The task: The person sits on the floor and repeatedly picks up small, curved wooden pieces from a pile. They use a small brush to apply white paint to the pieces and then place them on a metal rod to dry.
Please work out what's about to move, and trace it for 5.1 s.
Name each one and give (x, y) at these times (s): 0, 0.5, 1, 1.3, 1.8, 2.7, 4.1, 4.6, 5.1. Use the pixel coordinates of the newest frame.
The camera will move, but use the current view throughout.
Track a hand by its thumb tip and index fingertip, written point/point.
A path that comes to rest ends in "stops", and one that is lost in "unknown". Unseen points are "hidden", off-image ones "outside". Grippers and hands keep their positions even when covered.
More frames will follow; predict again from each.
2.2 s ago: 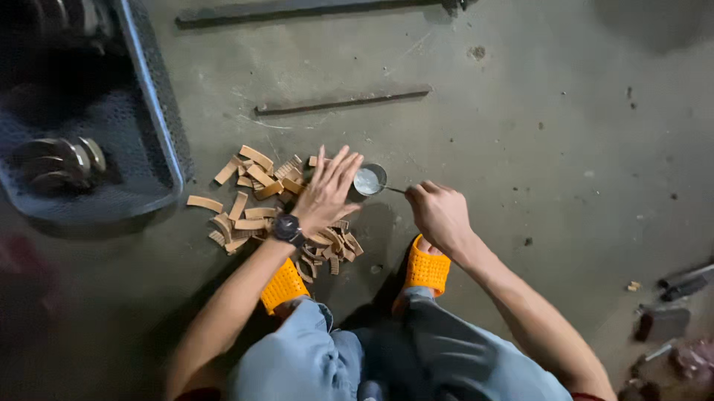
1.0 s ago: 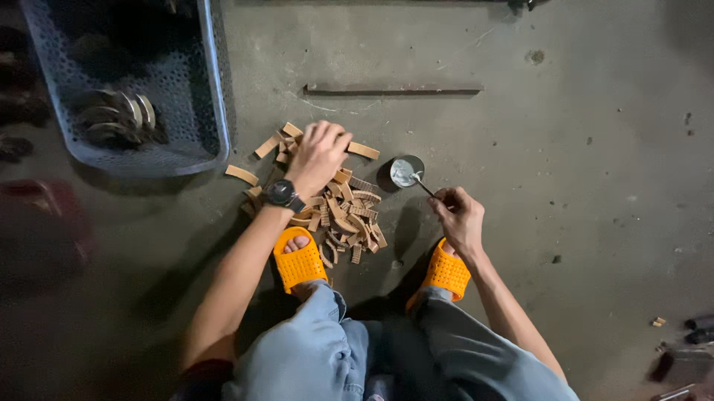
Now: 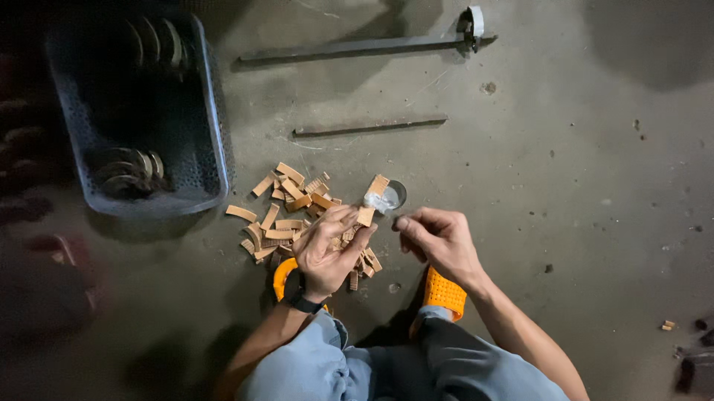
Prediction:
thin metal paste applicator: (390, 213) (397, 203) (418, 192) (383, 193) (396, 204) (417, 169) (419, 211) (403, 215) (415, 215)
curved tan wooden piece: (373, 200) (375, 203) (380, 229) (383, 234) (369, 193) (374, 193) hidden hidden hidden
left hand: (375, 228)/(357, 223) (378, 229)/(365, 225) (365, 221)/(371, 209) (378, 224)/(379, 202) (366, 221)/(351, 215) (371, 220)/(356, 210) (331, 191)/(313, 193) (363, 258)/(363, 258) (387, 266)/(392, 262)
right hand: (400, 222)/(398, 234) (412, 214)/(411, 220) (419, 209)/(421, 204) (394, 211)/(393, 209) (405, 211)/(400, 222) (434, 185)/(428, 191) (422, 218)/(428, 216) (408, 224)/(413, 222) (421, 224)/(425, 223)

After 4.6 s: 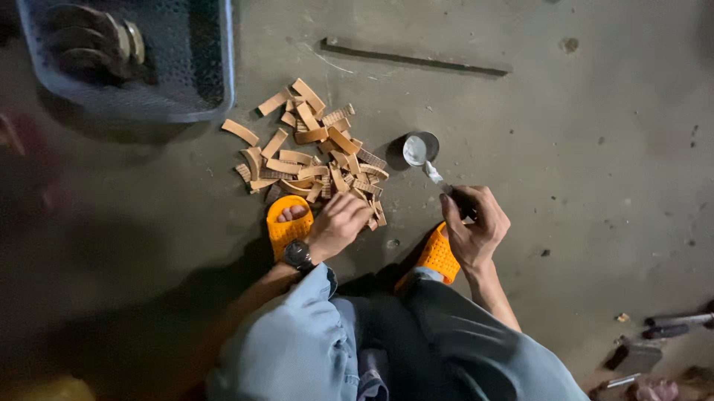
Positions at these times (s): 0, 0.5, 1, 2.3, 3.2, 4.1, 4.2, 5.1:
thin metal paste applicator: (440, 182) (454, 185) (458, 185) (417, 160) (411, 141) (433, 148) (444, 166) (463, 172)
curved tan wooden piece: hidden hidden (382, 180) (412, 150) (404, 194) (401, 146) (405, 147) outside
left hand: (370, 212)/(370, 212) (390, 222)/(396, 219) (372, 189)/(372, 171) (401, 181)/(386, 176) (390, 164)/(401, 157) (387, 179)/(371, 168) (387, 180)/(371, 169) outside
right hand: (443, 193)/(449, 192) (458, 197)/(463, 197) (461, 196)/(468, 196) (434, 178)/(433, 183) (418, 169)/(418, 157) (443, 165)/(438, 173) (448, 176)/(446, 182) (469, 181)/(471, 179)

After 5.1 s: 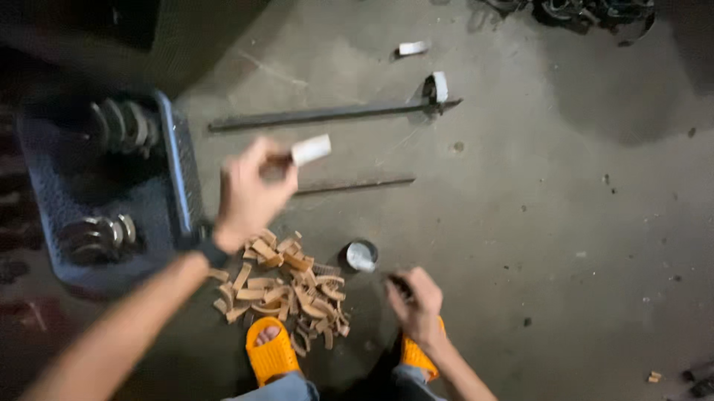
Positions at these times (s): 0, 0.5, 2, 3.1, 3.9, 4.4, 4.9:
thin metal paste applicator: (382, 275) (374, 288) (374, 292) (436, 293) (344, 320) (357, 321) (353, 320)
curved tan wooden piece: (311, 149) (399, 35) stops
curved metal brake shoe: hidden hidden hidden (210, 382) outside outside outside
left hand: (294, 166)/(289, 156) (385, 42)/(388, 32) (100, 162)/(101, 170) (311, 296)/(324, 288) (337, 339)/(332, 326) (333, 330)/(321, 319) (329, 339)/(321, 329)
right hand: (388, 282)/(390, 279) (382, 295)/(388, 295) (384, 302)/(384, 300) (436, 310)/(433, 316) (359, 325)/(364, 341) (378, 328)/(382, 332) (371, 325)/(375, 328)

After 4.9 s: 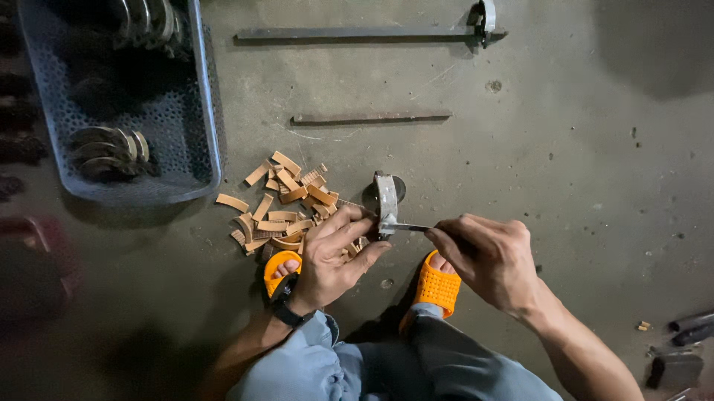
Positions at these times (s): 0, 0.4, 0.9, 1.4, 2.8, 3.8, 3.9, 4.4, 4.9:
thin metal paste applicator: (411, 227) (420, 216) (434, 206) (445, 173) (444, 248) (382, 218) (387, 217) (419, 187) (423, 233)
curved metal brake shoe: (386, 203) (401, 210) (412, 219) (395, 204) (481, 21) stops
curved metal brake shoe: hidden hidden hidden hidden hidden hidden hidden (218, 154) (400, 206)
left hand: (391, 241)/(381, 230) (387, 241)/(388, 230) (389, 251)/(392, 241) (386, 249)/(383, 243) (469, 52)/(462, 61) (121, 60)/(110, 69) (117, 61)/(115, 69) (257, 193)/(247, 179) (400, 250)/(389, 231)
right hand: (432, 230)/(434, 236) (443, 219)/(442, 228) (451, 217)/(454, 233) (461, 183)/(458, 181) (450, 263)/(446, 263) (394, 225)/(394, 225) (398, 226)/(399, 223) (428, 195)/(429, 190) (442, 238)/(442, 251)

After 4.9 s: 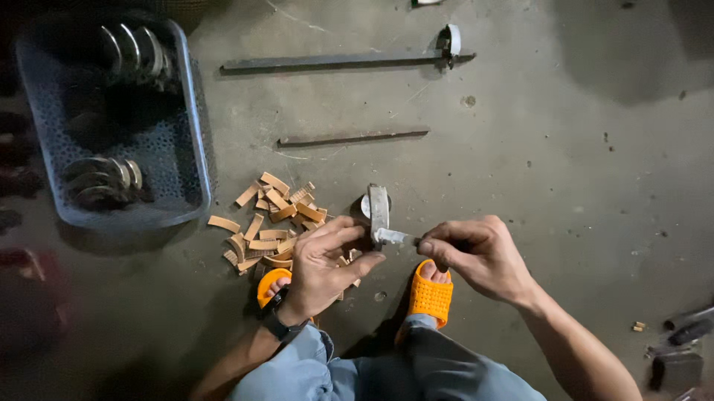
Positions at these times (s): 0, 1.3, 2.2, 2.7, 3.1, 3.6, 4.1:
thin metal paste applicator: (404, 238) (411, 233) (430, 239) (447, 212) (445, 252) (433, 244) (384, 240)
curved metal brake shoe: (378, 214) (386, 233) (390, 232) (414, 89) (436, 42) stops
left hand: (385, 257)/(373, 239) (375, 267)/(375, 254) (381, 271)/(382, 255) (390, 121)/(388, 114) (427, 69)/(423, 60) (397, 100)/(414, 87) (70, 140)/(68, 146)
right hand: (422, 242)/(423, 254) (432, 237)/(430, 241) (445, 250)/(441, 245) (451, 229)/(446, 227) (452, 268)/(447, 269) (441, 260)/(436, 261) (395, 252)/(393, 248)

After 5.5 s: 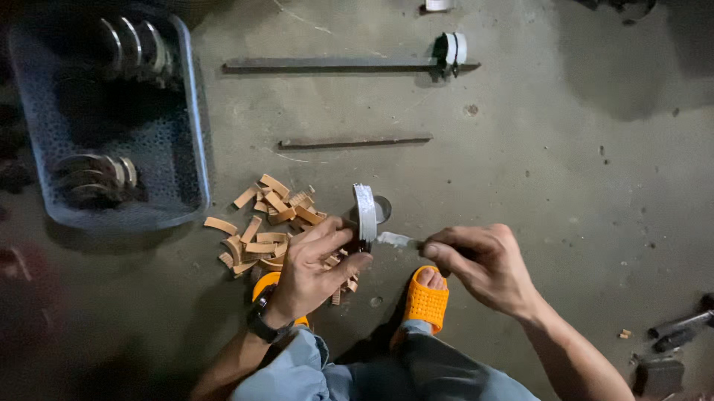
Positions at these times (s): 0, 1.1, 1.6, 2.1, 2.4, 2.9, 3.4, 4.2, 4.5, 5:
thin metal paste applicator: (406, 242) (400, 244) (414, 236) (425, 236) (427, 249) (414, 240) (432, 259) (402, 236) (381, 240) (360, 217)
curved metal brake shoe: (365, 214) (379, 223) (399, 238) (414, 251) (402, 241) (425, 103) (442, 44) (433, 50) stops
left hand: (375, 257)/(360, 250) (381, 265)/(371, 257) (380, 273)/(380, 261) (386, 283)/(392, 271) (384, 279)/(391, 264) (394, 128)/(394, 133) (426, 73)/(424, 71) (289, 210)/(287, 211) (292, 218)/(287, 215) (301, 239)/(283, 229)
right hand: (423, 244)/(420, 254) (418, 247)/(419, 257) (431, 241)/(431, 251) (441, 243)/(447, 260) (440, 260)/(439, 255) (420, 254)/(423, 257) (441, 275)/(437, 276) (408, 249)/(413, 247) (390, 252)/(394, 250) (373, 233)/(369, 245)

